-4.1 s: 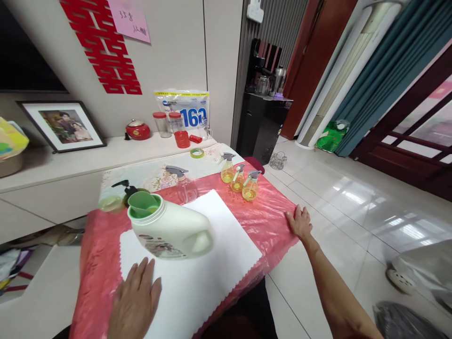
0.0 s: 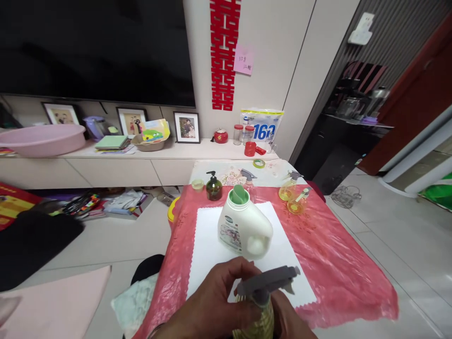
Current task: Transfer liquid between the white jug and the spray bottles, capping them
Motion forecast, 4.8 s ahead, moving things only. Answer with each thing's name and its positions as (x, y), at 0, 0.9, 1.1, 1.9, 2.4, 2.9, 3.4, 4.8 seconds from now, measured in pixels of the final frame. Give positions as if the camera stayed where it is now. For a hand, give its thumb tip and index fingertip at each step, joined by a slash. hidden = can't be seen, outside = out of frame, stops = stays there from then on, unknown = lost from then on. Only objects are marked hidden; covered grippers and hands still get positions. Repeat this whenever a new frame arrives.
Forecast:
ribbed yellow spray bottle: (256, 325) (238, 301) (242, 302) (294, 218) (270, 190) (264, 187) (263, 184) (266, 180)
grey trigger spray head: (267, 283) (247, 278) (228, 269) (202, 241) stops
left hand: (262, 317)/(261, 288) (260, 321)/(252, 277) (241, 307)/(239, 261) (211, 248)/(211, 240) stops
right hand: outside/(247, 285) (238, 320)/(234, 267) (237, 330)/(237, 267) (280, 227)/(289, 194) (275, 197)/(269, 174) (277, 189)/(264, 170) (280, 185)/(262, 167) (283, 176)/(266, 161)

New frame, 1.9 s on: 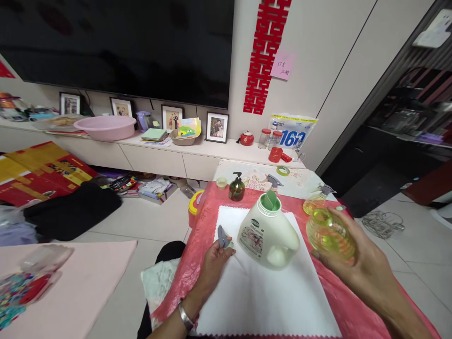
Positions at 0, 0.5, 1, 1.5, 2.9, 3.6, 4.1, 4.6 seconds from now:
ribbed yellow spray bottle: (331, 236) (304, 202) (298, 197) (297, 194) (301, 190) (299, 189) (297, 189) (295, 189)
right hand: (313, 243)/(326, 210) (309, 210)/(306, 185) (312, 202)/(300, 180) (317, 198)/(300, 176) (322, 189)/(305, 171) (324, 189)/(302, 170) (323, 189)/(300, 169) (322, 188)/(297, 172)

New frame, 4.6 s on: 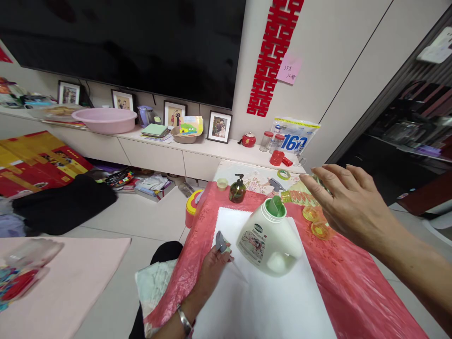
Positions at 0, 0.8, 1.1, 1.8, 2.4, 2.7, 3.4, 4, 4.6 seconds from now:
ribbed yellow spray bottle: (302, 195) (303, 189) (303, 188) (302, 192) (305, 309) (274, 301) (261, 296) (259, 299) (256, 312)
grey trigger spray head: (221, 242) (221, 243) (221, 243) (220, 244) (198, 233) (203, 230) (233, 257) stops
left hand: (230, 251)/(228, 245) (230, 250)/(228, 245) (230, 251)/(229, 245) (229, 251)/(228, 245) (206, 238)/(206, 240) (211, 242)/(212, 233) (245, 281)/(245, 260) (246, 279)/(247, 265) (244, 279)/(248, 265)
right hand: (331, 196)/(305, 178) (315, 190)/(295, 181) (314, 190)/(295, 181) (321, 197)/(300, 183) (299, 316)/(297, 273) (274, 315)/(272, 273) (258, 315)/(259, 266) (255, 319)/(258, 268) (258, 335)/(252, 277)

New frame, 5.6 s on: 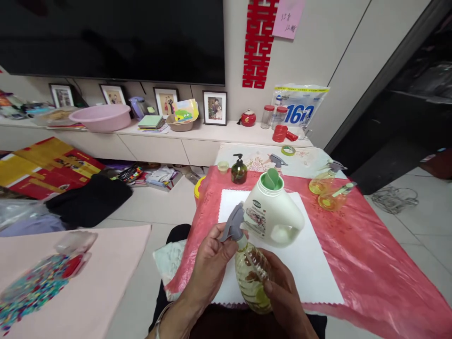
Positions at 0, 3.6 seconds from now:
ribbed yellow spray bottle: (253, 278) (236, 186)
grey trigger spray head: (234, 224) (234, 170)
left hand: (241, 242)/(240, 229) (240, 193)/(232, 176)

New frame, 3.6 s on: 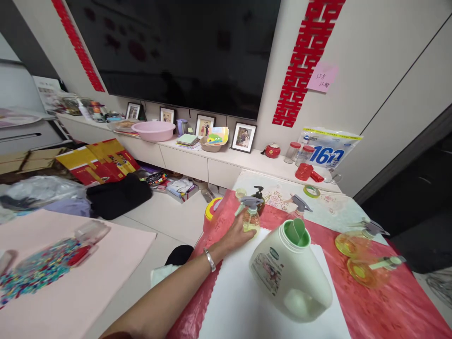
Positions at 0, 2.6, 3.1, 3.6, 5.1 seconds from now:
ribbed yellow spray bottle: (251, 221) hidden hidden hidden (273, 208)
grey trigger spray head: (251, 202) hidden hidden (272, 192) (272, 193)
yellowish tape roll: (311, 191) (375, 287) outside outside hidden

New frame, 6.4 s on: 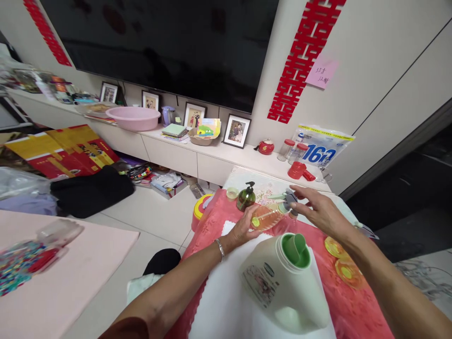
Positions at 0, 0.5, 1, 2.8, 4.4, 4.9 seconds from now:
ribbed yellow spray bottle: (266, 218) (265, 203) (263, 206) stops
grey trigger spray head: (290, 200) (280, 190) (271, 187) stops
round yellow spray bottle: (349, 272) (349, 272) hidden (366, 290) outside outside
grey trigger spray head: hidden hidden hidden (407, 284) outside (213, 299)
left hand: (262, 232)/(261, 205) (239, 253)/(243, 237) (238, 251)/(243, 238) unknown
right hand: (290, 202)/(291, 198) (282, 186)/(285, 190) (271, 188)/(277, 190) (359, 287)/(369, 277) unknown

